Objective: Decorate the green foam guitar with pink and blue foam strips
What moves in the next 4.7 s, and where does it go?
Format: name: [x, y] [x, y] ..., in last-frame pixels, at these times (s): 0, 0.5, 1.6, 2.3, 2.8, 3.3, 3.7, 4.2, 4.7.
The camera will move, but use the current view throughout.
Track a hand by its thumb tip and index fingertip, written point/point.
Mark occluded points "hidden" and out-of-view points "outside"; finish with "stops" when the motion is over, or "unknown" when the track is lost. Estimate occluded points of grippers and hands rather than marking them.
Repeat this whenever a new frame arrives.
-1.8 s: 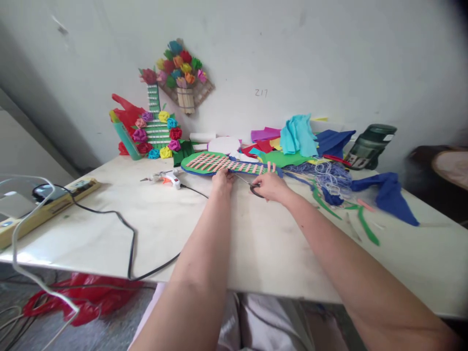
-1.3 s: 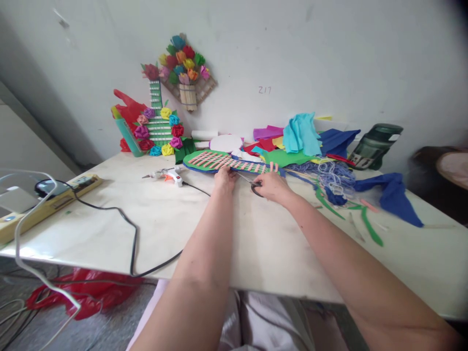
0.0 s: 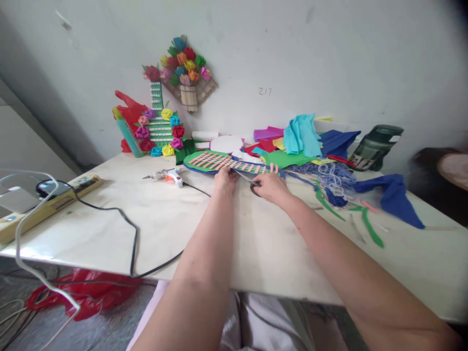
black-handled scissors: [252, 182] [249, 181] [255, 179] [256, 179] [257, 179] [260, 178] [261, 179] [263, 179] [266, 178]
left hand: [231, 168]/[229, 163] [221, 161]/[227, 161] [224, 164]/[226, 162] stops
right hand: [254, 186]/[252, 182] [252, 185]/[252, 183] [259, 183]/[259, 181] [260, 183]/[259, 179] [261, 183]/[259, 180] [263, 182]/[261, 179] [265, 182]/[263, 179] [268, 183]/[265, 179] [271, 183]/[267, 177]

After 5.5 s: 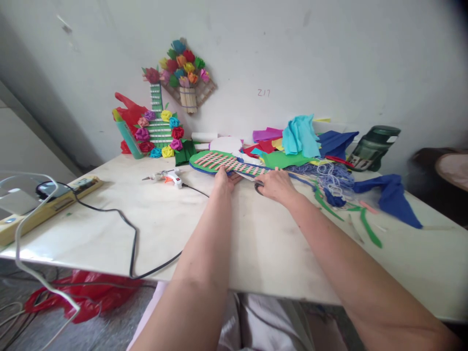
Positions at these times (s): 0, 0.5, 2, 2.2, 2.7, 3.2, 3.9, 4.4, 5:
black-handled scissors: [255, 181] [255, 181] [254, 182] [254, 182] [257, 181] [262, 180] [262, 180] [266, 179] [262, 180]
left hand: [227, 166]/[231, 163] [227, 166]/[231, 163] [228, 168]/[231, 164] [228, 167]/[231, 164] [223, 167]/[226, 164] [222, 167]/[223, 164] stops
right hand: [258, 186]/[256, 180] [258, 186]/[256, 180] [257, 184]/[258, 182] [258, 185]/[258, 184] [261, 184]/[262, 179] [266, 184]/[264, 183] [266, 183]/[263, 179] [272, 183]/[267, 179] [267, 184]/[263, 179]

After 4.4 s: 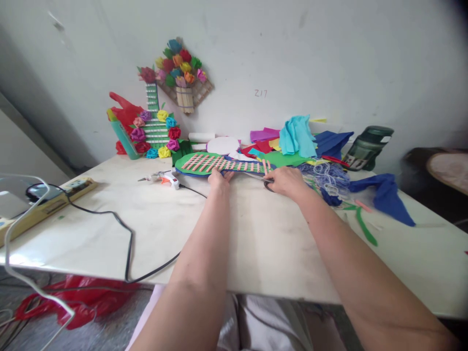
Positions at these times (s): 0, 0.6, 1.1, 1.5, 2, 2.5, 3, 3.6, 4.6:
black-handled scissors: [263, 179] [260, 180] [259, 180] [259, 181] [256, 181] [258, 180] [261, 182] [264, 183] [254, 182]
right hand: [269, 183]/[265, 179] [264, 184]/[260, 179] [264, 184]/[259, 180] [264, 184]/[260, 179] [261, 184]/[258, 179] [262, 183]/[260, 179] [265, 184]/[263, 182] [271, 184]/[268, 182] [258, 185]/[254, 181]

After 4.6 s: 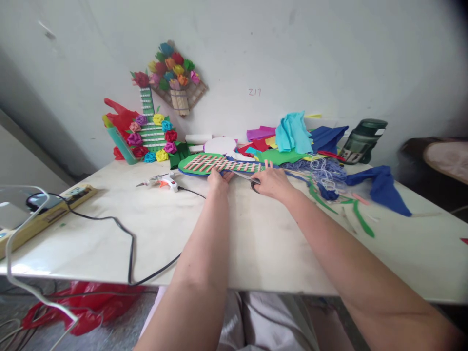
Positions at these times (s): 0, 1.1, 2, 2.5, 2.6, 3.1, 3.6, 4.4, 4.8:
black-handled scissors: [252, 180] [245, 182] [244, 181] [245, 181] [246, 181] [251, 182] [256, 180] [272, 182] [280, 147]
right hand: [255, 184]/[252, 179] [249, 185]/[247, 180] [248, 183]/[248, 182] [249, 184]/[249, 184] [249, 184]/[250, 185] [255, 184]/[254, 182] [260, 183]/[258, 180] [272, 189]/[272, 188] [274, 155]/[278, 151]

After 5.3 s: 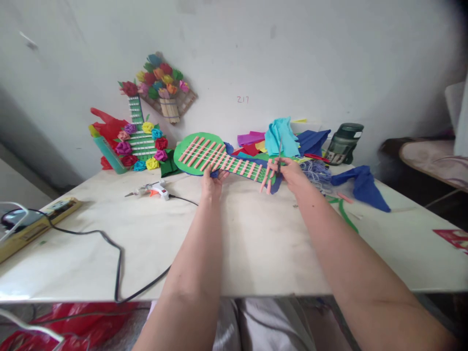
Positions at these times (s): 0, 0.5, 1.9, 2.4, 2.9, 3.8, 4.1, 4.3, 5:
green foam guitar with pink strips: [221, 161] [223, 159] [232, 161] [226, 161] [228, 159] [229, 163] [230, 165] stops
black-handled scissors: [279, 162] [277, 163] [291, 155] [300, 152] [277, 165] [233, 190] stops
left hand: [211, 166]/[217, 162] [212, 163]/[220, 161] [208, 169]/[214, 166] [205, 168]/[207, 166] [207, 171]/[211, 168] unknown
right hand: [268, 163]/[272, 160] [268, 171]/[272, 161] [285, 159]/[289, 157] [291, 153]/[295, 150] unknown

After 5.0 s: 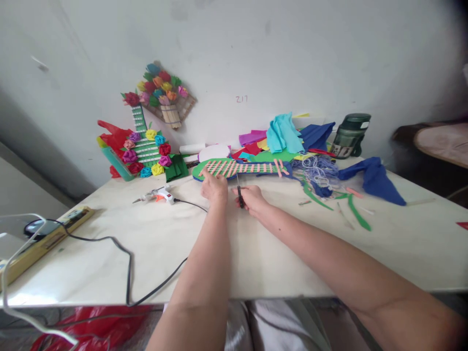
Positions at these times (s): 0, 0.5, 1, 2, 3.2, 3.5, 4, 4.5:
left hand: [219, 176]/[210, 167] [229, 182]/[233, 178] [229, 180]/[233, 176] [231, 177]/[231, 174] stops

